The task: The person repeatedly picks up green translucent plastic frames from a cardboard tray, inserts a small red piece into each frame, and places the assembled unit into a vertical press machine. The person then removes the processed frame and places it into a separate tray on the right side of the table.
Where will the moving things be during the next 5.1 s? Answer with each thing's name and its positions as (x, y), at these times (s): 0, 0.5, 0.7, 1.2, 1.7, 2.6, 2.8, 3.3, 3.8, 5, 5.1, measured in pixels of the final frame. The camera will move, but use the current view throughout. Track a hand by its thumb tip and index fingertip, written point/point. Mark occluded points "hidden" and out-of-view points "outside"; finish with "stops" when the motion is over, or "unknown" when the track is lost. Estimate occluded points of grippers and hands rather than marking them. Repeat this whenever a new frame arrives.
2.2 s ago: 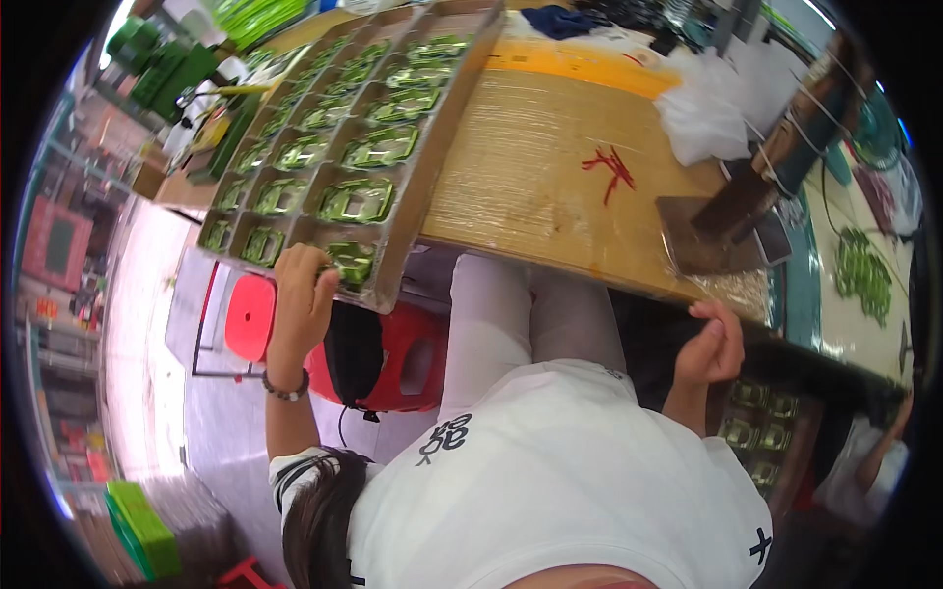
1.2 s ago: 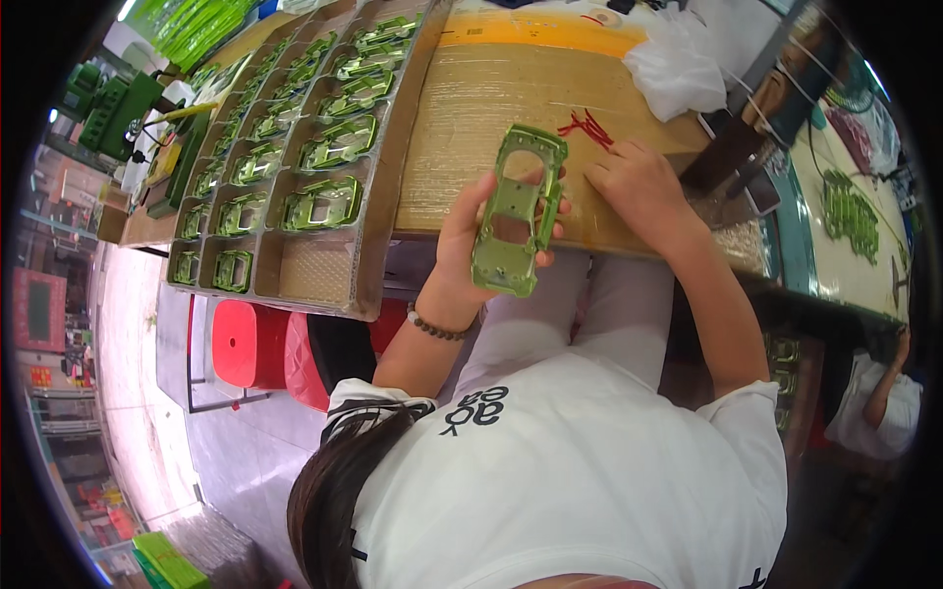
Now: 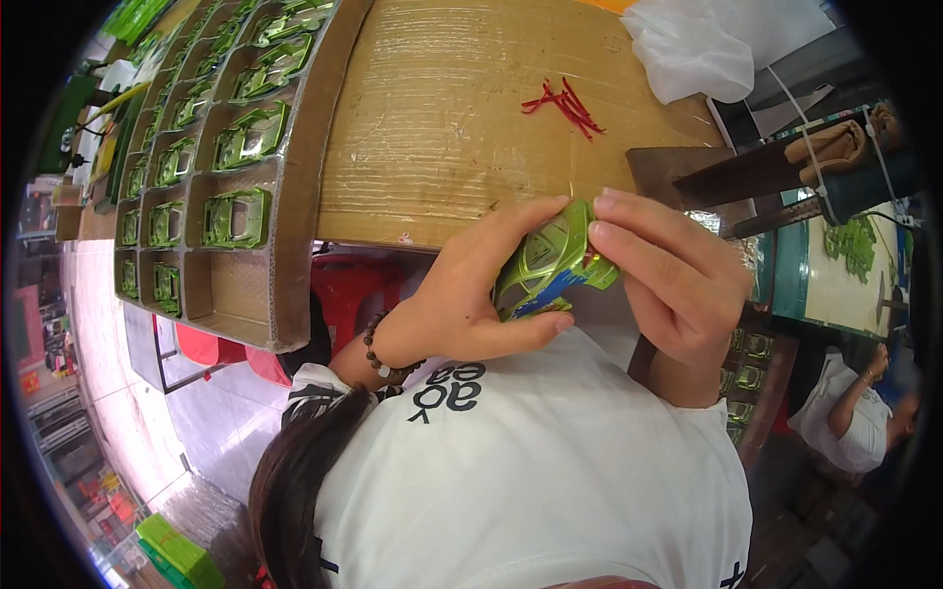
green toy car shell: (554, 265) (564, 266) (566, 279) (562, 280) (561, 281) (560, 288) (566, 295) (565, 319) (553, 357) (590, 339) (592, 321)
thin red plastic strip: (592, 255) (619, 267) (622, 278) (607, 263) (614, 260) (606, 276) (612, 288) (626, 320) hidden hidden hidden
left hand: (559, 320)/(563, 200) (560, 309)/(569, 204) (557, 320)/(577, 216) (560, 335)/(573, 220) (558, 342)/(576, 223) (557, 346)/(575, 238) (562, 354)/(586, 246) (542, 352)/(597, 266) (479, 340)/(598, 351) (544, 277)/(636, 352) (551, 256)/(641, 335)
right hand: (621, 254)/(604, 225) (598, 288)/(628, 254) (601, 301)/(626, 261) (574, 296)/(608, 238) (606, 319)/(616, 256) (571, 311)/(617, 252) (581, 320)/(618, 270) (594, 361)/(640, 292) (648, 429)/(673, 357) (677, 360)/(660, 317) (676, 319)/(670, 291)

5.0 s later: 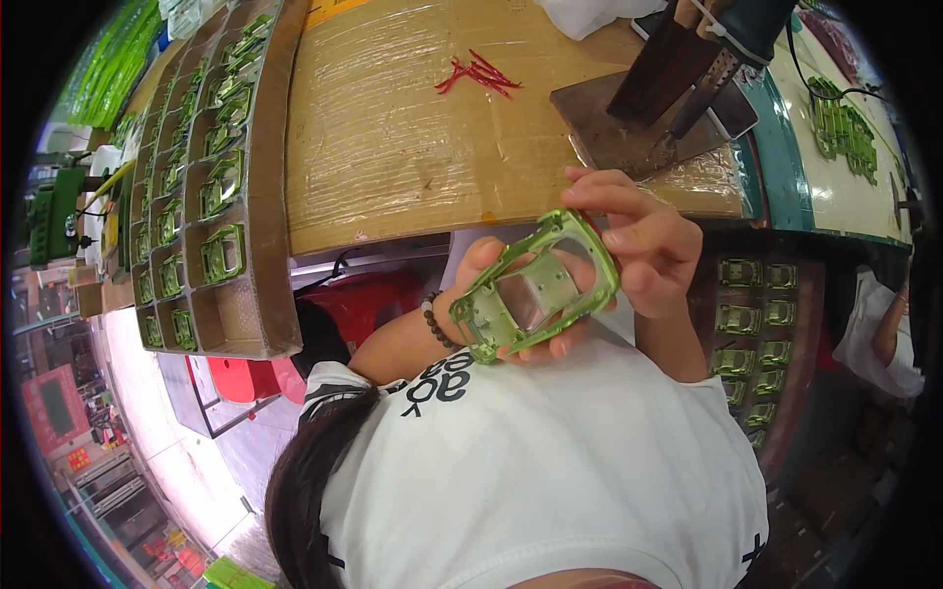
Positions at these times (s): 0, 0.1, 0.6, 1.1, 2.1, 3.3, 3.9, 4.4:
green toy car shell: (535, 286) (536, 268) (514, 295) (607, 299) (709, 210) (729, 215) (731, 224) (730, 223)
left hand: (480, 236)/(601, 293) (486, 214)/(603, 274) (462, 253)/(558, 273) (586, 220)/(645, 277) (585, 191)/(608, 134) (593, 235)/(638, 150) (613, 240)/(647, 134) (618, 243)/(651, 130)
right hand: (638, 289)/(602, 244) (629, 245)/(612, 215) (580, 325)/(574, 273) (678, 261)/(620, 205) (690, 161)/(640, 145) (704, 170)/(650, 153) (725, 164)/(683, 141) (726, 166)/(689, 144)

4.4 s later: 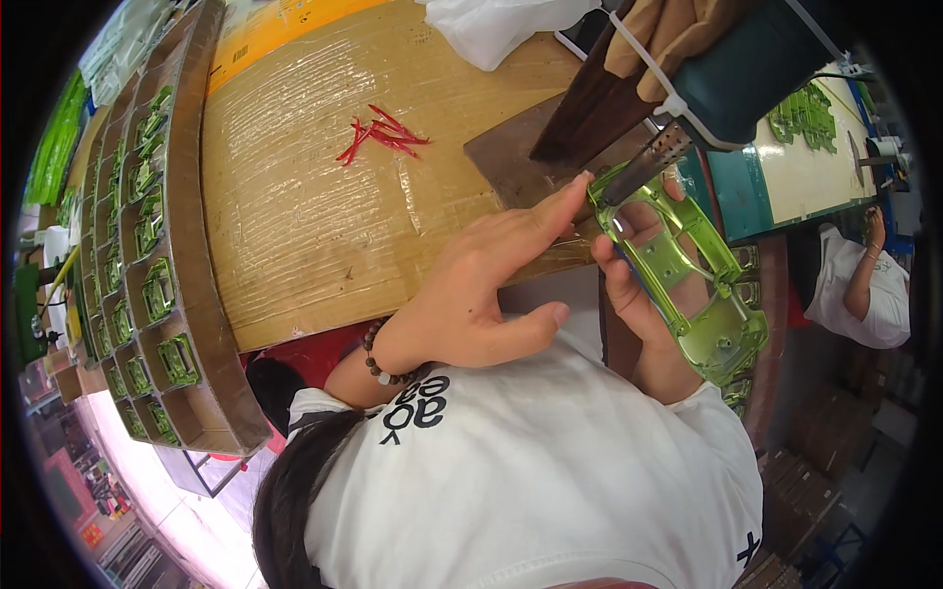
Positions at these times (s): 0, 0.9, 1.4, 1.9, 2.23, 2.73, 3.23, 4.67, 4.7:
green toy car shell: (678, 271) (775, 91) hidden hidden hidden hidden hidden hidden hidden
green toy car shell: (178, 361) (178, 361) (189, 349) (167, 515) (279, 280) (407, 277) (437, 276) (506, 324) (511, 314)
thin red plastic strip: hidden hidden hidden hidden (371, 160) (468, 263) (472, 292) hidden hidden
left hand: (552, 314)/(581, 182) (371, 353)/(382, 372) (201, 384)/(187, 366) (226, 581)/(120, 464) (267, 364)/(261, 246) (443, 342)/(372, 229) (468, 333)/(399, 230) (463, 265)/(557, 292) (470, 256)/(559, 283)
right hand: (673, 191)/(628, 181) (760, 97)/(766, 95) (816, 236)/(818, 239) (384, 135)/(375, 126) (392, 155)/(390, 145) (472, 289)/(451, 190) (476, 321)/(453, 221) (595, 295)/(557, 235) (591, 278)/(559, 235)

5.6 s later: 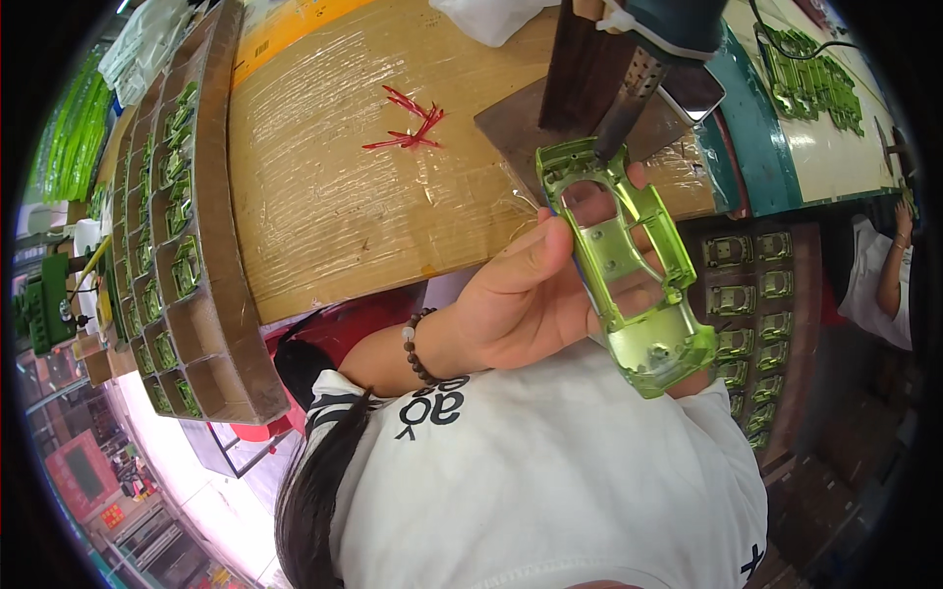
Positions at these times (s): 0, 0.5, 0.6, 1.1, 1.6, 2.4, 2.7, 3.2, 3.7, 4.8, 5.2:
green toy car shell: (625, 265) (642, 255) (643, 255) (663, 257) (655, 249) (675, 247) (672, 249) (664, 250) (667, 282) (790, 81) (811, 89)
left hand: (554, 218)/(626, 177) (580, 217)/(632, 175) (582, 218)/(632, 173) (618, 232)/(660, 205) (588, 190)/(650, 168) (617, 193)/(673, 185) (615, 196)/(672, 188) (594, 195)/(659, 175) (641, 244)/(671, 251) (327, 411)/(309, 339) (211, 382)/(178, 346)
right hand: (624, 176)/(574, 183) (643, 176)/(582, 175) (643, 177)/(582, 173) (666, 183)/(599, 166) (653, 202)/(604, 177) (691, 176)/(613, 146) (698, 178)/(610, 155) (691, 176)/(612, 149) (710, 377)/(701, 248) (770, 86)/(785, 82) (812, 101)/(819, 93)

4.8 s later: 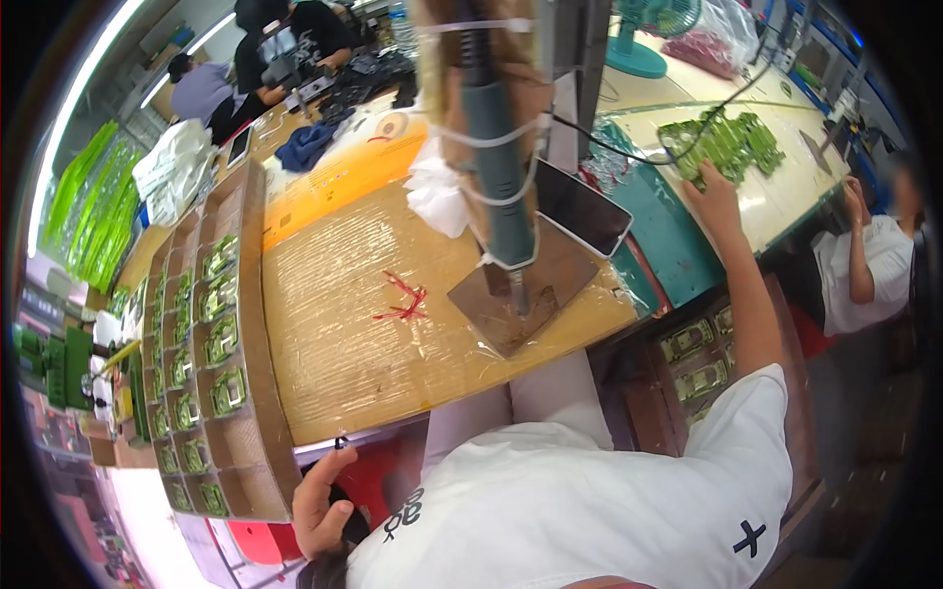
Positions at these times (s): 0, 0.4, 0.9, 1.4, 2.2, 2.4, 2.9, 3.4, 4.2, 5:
green toy car shell: (703, 165) (728, 158) hidden hidden hidden hidden hidden hidden hidden hidden
green toy car shell: (228, 392) (228, 392) (223, 393) (276, 500) (373, 408) (399, 411) (421, 415) (415, 418) (425, 427) (428, 419)
thin red plastic strip: hidden hidden hidden hidden (394, 346) (395, 381) (427, 399) (422, 402) hidden hidden
left hand: (350, 508)/(335, 455) (248, 480)/(221, 447) (235, 413)/(215, 400) (330, 550)/(288, 463) (357, 418)/(391, 377) (406, 446)/(406, 384) (430, 453)/(411, 393) (439, 453)/(418, 391) (445, 463)/(432, 397) (447, 453)/(438, 394)
right hand: (687, 180)/(700, 168) (731, 169)/(736, 157) (468, 396)/(453, 383) (401, 317)/(394, 300) (412, 345)/(386, 338) (416, 369)/(381, 367) (454, 379)/(415, 382) (422, 425)/(414, 390) (434, 436)/(425, 402) (432, 429)/(434, 397)

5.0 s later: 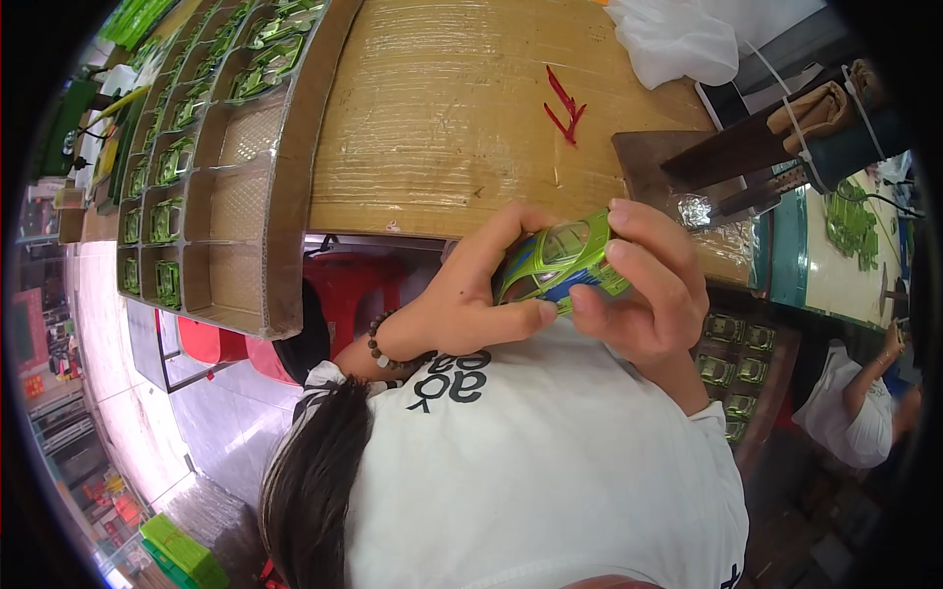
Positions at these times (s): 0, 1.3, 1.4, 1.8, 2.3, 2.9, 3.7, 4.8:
green toy car shell: (560, 265) (685, 285) (686, 288) (696, 292) (702, 301) (713, 302) (709, 294) (718, 304)
left hand: (545, 317)/(553, 237) (657, 205)/(726, 253) (659, 211)/(721, 254) (667, 216)/(703, 249) (667, 222)/(717, 254) (690, 233)/(728, 254) (688, 220)/(734, 252) (704, 233)/(745, 257)
right hand: (566, 281)/(613, 243) (711, 255)/(681, 209) (717, 248)/(688, 207) (708, 244)/(687, 219) (714, 255)/(684, 224) (705, 271)/(678, 236) (741, 254)/(707, 214) (737, 266)/(695, 223)

